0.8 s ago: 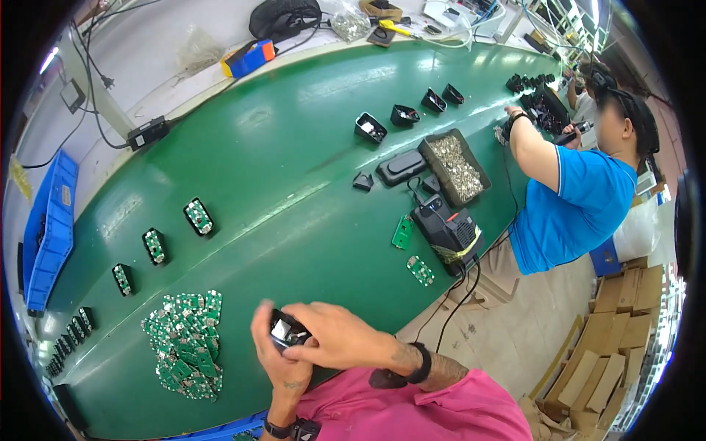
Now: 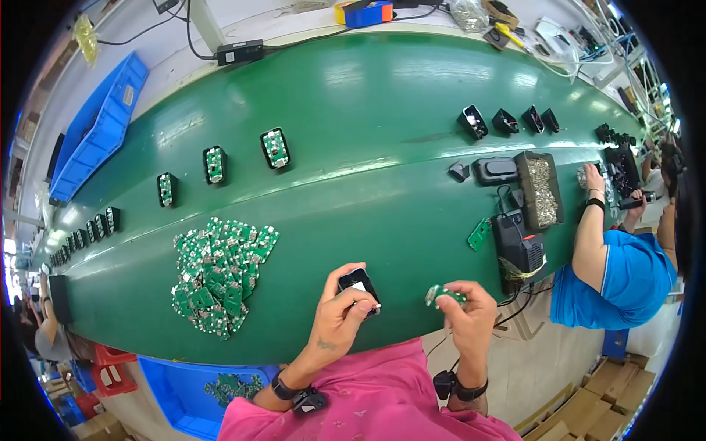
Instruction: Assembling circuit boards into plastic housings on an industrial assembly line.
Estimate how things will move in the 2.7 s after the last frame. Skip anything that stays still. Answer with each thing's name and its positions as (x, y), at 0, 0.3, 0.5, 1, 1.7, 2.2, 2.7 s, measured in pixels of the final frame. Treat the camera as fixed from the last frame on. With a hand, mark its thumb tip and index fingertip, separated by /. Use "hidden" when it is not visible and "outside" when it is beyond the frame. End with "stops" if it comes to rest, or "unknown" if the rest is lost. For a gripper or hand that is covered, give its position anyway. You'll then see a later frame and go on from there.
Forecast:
black plastic housing: (360, 290) (350, 291) (350, 291) (348, 291) (351, 295) (348, 293) (352, 303)
green circuit board: (445, 297) (376, 312) (377, 314) (368, 310) (353, 300) (351, 299) (353, 313)
left hand: (369, 302)/(372, 306) (360, 305)/(366, 306) (358, 306)/(364, 307) (359, 312)/(364, 302) (361, 310)/(356, 276) (359, 307)/(349, 272) (359, 318)/(355, 281)
right hand: (439, 299)/(446, 289) (386, 318)/(379, 296) (386, 316)/(389, 295) (380, 308)/(383, 291) (372, 299)/(373, 287) (368, 302)/(366, 302) (375, 319)/(378, 316)

